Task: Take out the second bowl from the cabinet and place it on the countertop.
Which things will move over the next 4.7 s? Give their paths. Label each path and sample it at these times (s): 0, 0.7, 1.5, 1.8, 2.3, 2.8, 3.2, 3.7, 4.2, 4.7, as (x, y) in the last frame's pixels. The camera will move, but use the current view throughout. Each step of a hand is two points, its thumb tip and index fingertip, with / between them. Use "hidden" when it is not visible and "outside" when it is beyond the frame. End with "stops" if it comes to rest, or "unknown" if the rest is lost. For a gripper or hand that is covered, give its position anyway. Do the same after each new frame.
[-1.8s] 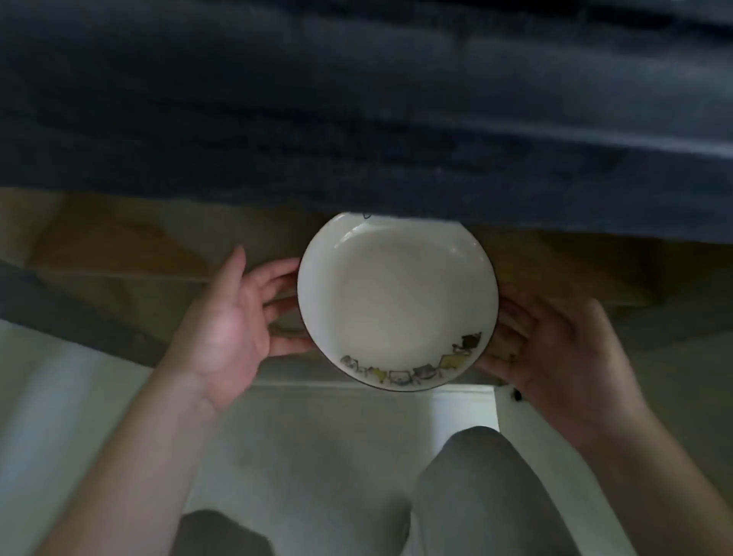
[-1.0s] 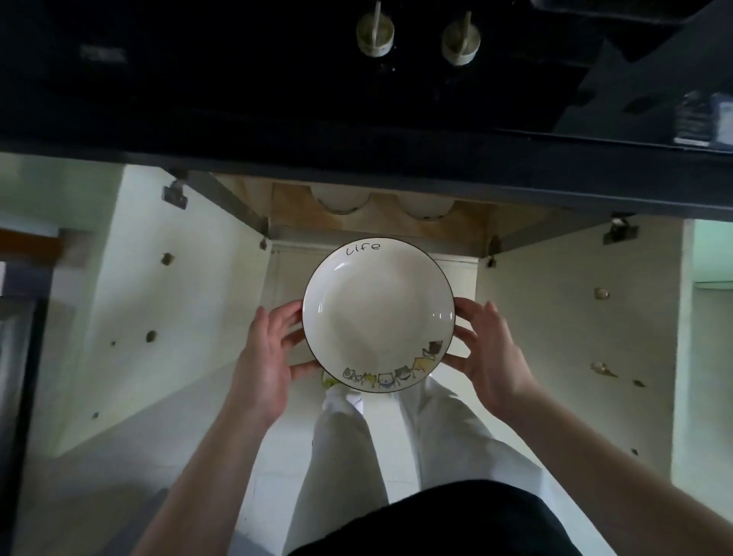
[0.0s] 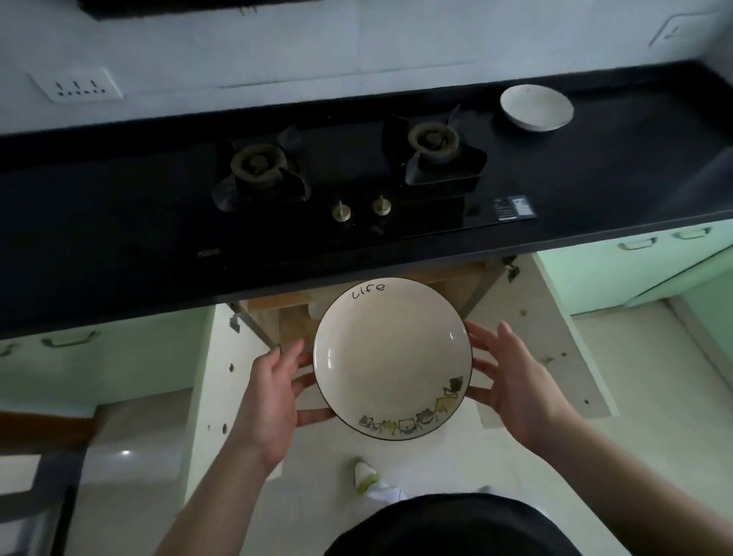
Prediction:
white bowl with cartoon cats and 'Life' lettering: (392, 358) outside outside outside outside outside outside outside (700, 124) (685, 120)
left hand: (275, 349)/(312, 335) (619, 437)/(638, 440) outside outside outside outside outside (702, 139)/(699, 149) (635, 117)/(629, 131) (639, 107)/(620, 121)
right hand: (498, 324)/(459, 323) outside outside outside outside outside outside outside outside/(714, 131) (723, 115)/(694, 132)

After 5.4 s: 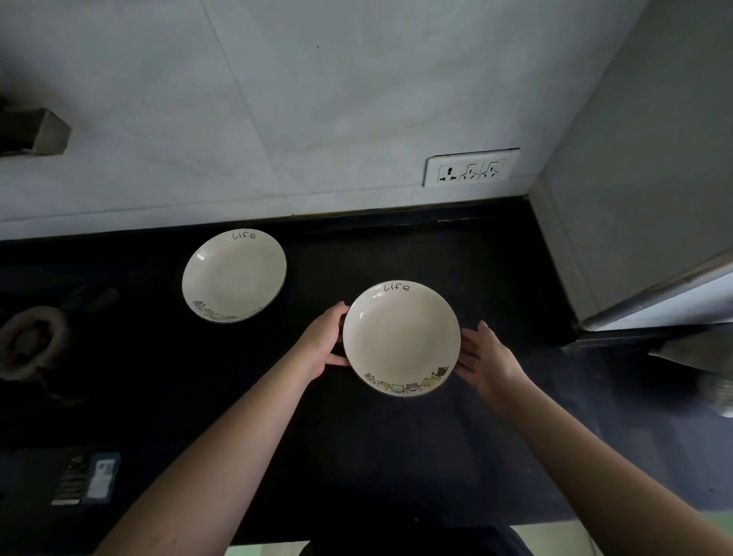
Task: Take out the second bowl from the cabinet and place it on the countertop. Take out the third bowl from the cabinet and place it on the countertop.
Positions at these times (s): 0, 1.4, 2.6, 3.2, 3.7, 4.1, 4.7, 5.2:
white bowl with cartoon cats and 'Life' lettering: (402, 338) (400, 307) (399, 261) stops
left hand: (346, 305)/(343, 302) (355, 333)/(365, 333) (350, 280)/(366, 288) (341, 332)/(326, 321) (347, 430)/(336, 391) (303, 526)/(290, 461) outside outside
right hand: (477, 324)/(452, 332) (463, 331)/(441, 333) (461, 278)/(441, 288) (448, 326)/(437, 328) (419, 426)/(417, 382) (387, 512)/(393, 451) outside outside

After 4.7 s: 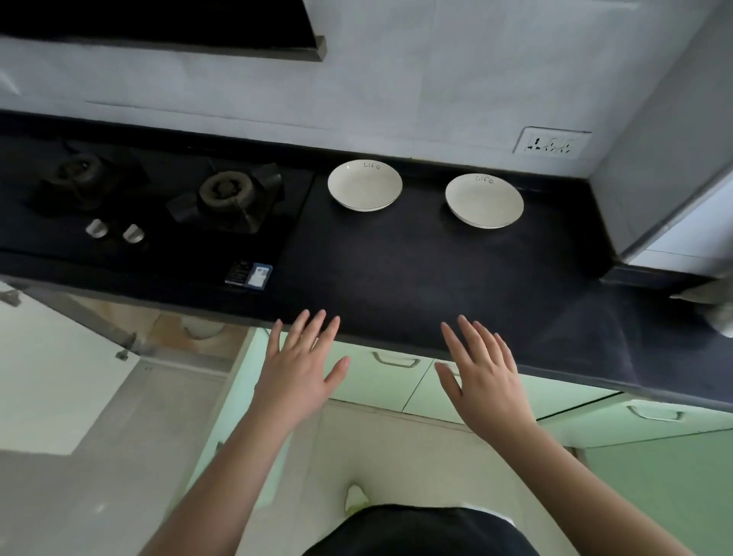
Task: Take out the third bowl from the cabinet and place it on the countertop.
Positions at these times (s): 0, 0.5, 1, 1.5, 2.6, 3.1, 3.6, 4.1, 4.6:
left hand: (344, 354)/(333, 318) (378, 503)/(349, 437) outside unknown
right hand: (439, 360)/(449, 328) (487, 480)/(481, 416) outside unknown

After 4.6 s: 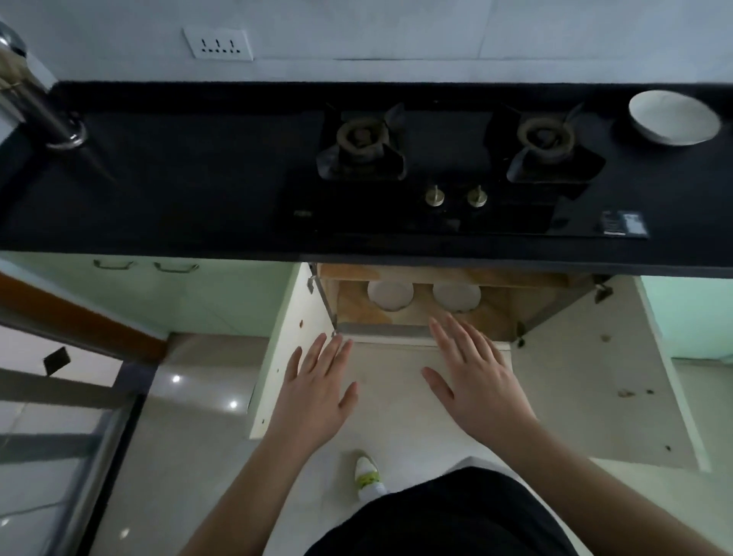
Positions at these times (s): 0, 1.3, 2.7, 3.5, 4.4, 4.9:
left hand: (355, 380)/(348, 339) (394, 309)/(385, 286) (383, 291)/(382, 273) (381, 315)/(382, 301) (382, 324)/(383, 309) (373, 305)/(367, 294)
right hand: (426, 365)/(436, 318) (410, 305)/(418, 283) (413, 294)/(417, 276) (397, 310)/(398, 303) (396, 323)/(393, 311) (407, 303)/(415, 295)

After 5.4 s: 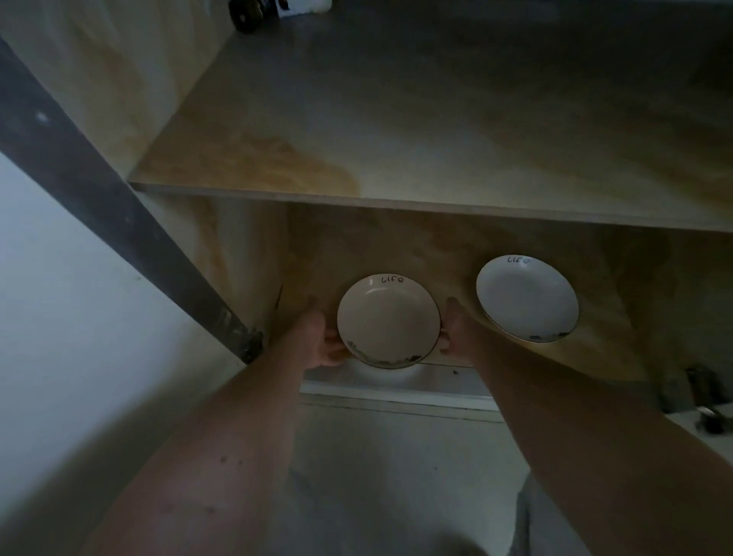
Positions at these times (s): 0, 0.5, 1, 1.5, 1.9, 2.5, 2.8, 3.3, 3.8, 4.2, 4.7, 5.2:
white bowl with cartoon cats and 'Life' lettering: (388, 321) (388, 335) (364, 314) (421, 445) hidden hidden hidden hidden hidden hidden hidden hidden
left hand: (318, 297)/(348, 321) (314, 299)/(347, 320) (289, 286)/(319, 303) (281, 382)/(333, 415) unknown
right hand: (448, 300)/(435, 311) (440, 300)/(419, 319) (417, 278)/(402, 294) (528, 371)/(487, 393) unknown

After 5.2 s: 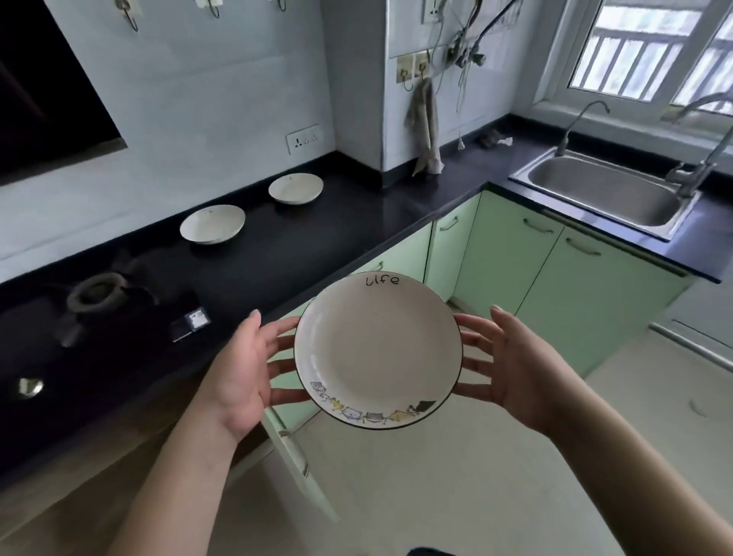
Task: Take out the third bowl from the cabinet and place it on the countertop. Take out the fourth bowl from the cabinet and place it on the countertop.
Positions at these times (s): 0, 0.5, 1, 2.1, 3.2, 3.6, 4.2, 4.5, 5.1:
white bowl with cartoon cats and 'Life' lettering: (378, 350) (370, 278) (332, 253) (250, 265) stops
left hand: (260, 311)/(307, 319) (277, 258)/(310, 266) (250, 252)/(278, 256) (194, 268)/(211, 271) (201, 270)/(214, 269) (199, 266)/(199, 277) (243, 269)/(230, 268) (253, 269)/(240, 264) (323, 301)/(296, 291)
right hand: (489, 311)/(449, 319) (440, 239)/(415, 254) (376, 211)/(360, 230) (279, 231)/(275, 248) (278, 231)/(275, 248) (278, 231)/(276, 245) (279, 246)/(277, 237) (290, 247)/(289, 240) (357, 271)/(346, 258)

